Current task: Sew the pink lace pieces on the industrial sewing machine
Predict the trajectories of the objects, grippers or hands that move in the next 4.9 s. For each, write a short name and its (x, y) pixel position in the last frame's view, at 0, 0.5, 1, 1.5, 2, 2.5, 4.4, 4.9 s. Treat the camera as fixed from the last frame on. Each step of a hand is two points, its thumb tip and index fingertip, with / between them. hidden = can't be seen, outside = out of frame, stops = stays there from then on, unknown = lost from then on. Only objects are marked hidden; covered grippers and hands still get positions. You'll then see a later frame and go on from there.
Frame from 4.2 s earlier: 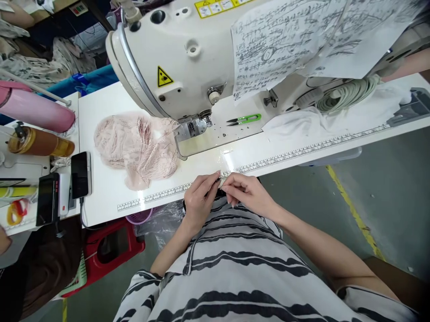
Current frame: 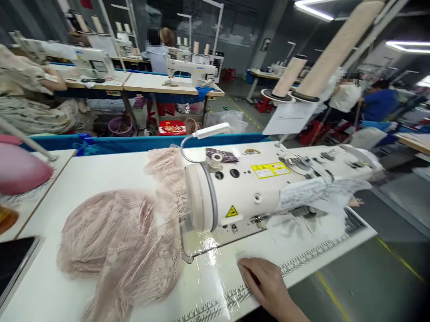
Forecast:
right hand: (246, 265)/(240, 264) (249, 266)/(243, 267) (307, 309)/(287, 295) (377, 319)/(356, 310) (327, 264)/(314, 258) (271, 272)/(264, 270) unknown

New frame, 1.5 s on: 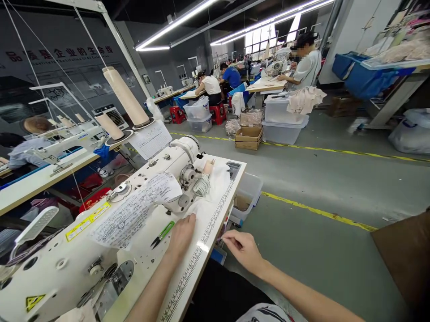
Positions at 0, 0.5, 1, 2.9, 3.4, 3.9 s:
left hand: (186, 224)/(192, 227) (190, 235)/(192, 222) (115, 303)/(108, 300) (150, 294)/(146, 310) (141, 292)/(139, 313) (134, 290)/(132, 313)
right hand: (224, 238)/(221, 242) (195, 231)/(196, 230) (159, 281)/(166, 280) unknown

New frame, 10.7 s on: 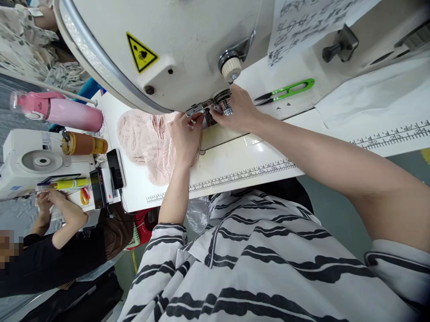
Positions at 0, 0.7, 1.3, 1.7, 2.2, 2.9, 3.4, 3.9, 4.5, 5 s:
green thread snips: (286, 91) (286, 91) (286, 91) (286, 91) (286, 91) (286, 91) (286, 91) (286, 91) (277, 103) (243, 103)
left hand: (199, 116)/(203, 116) (200, 115)/(204, 115) (200, 116)/(201, 116) (201, 116)/(202, 116) (204, 120)/(206, 122) (197, 120)/(198, 119) (196, 120)/(198, 120) (195, 121)/(198, 122) (187, 122)/(195, 125) (186, 121)/(194, 126)

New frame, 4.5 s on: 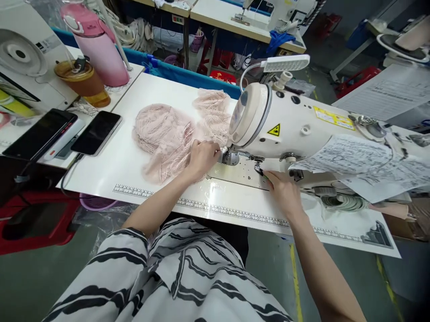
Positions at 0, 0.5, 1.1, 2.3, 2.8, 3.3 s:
green thread snips: (267, 178) (252, 165) (233, 159) hidden hidden (247, 164)
left hand: (217, 150)/(218, 155) (217, 149)/(217, 155) (219, 149)/(219, 154) (219, 149)/(218, 152) (219, 147)/(218, 150) (207, 136)/(211, 135)
right hand: (271, 179)/(263, 173) (257, 169)/(249, 165) (241, 166)/(229, 160) (235, 151)/(237, 153) unknown

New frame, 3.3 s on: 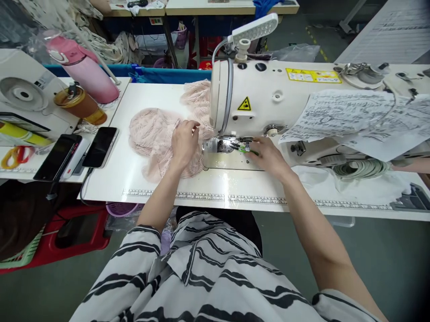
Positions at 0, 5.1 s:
green thread snips: (243, 148) (274, 165)
left hand: (195, 130)/(199, 128) (219, 157)/(222, 151)

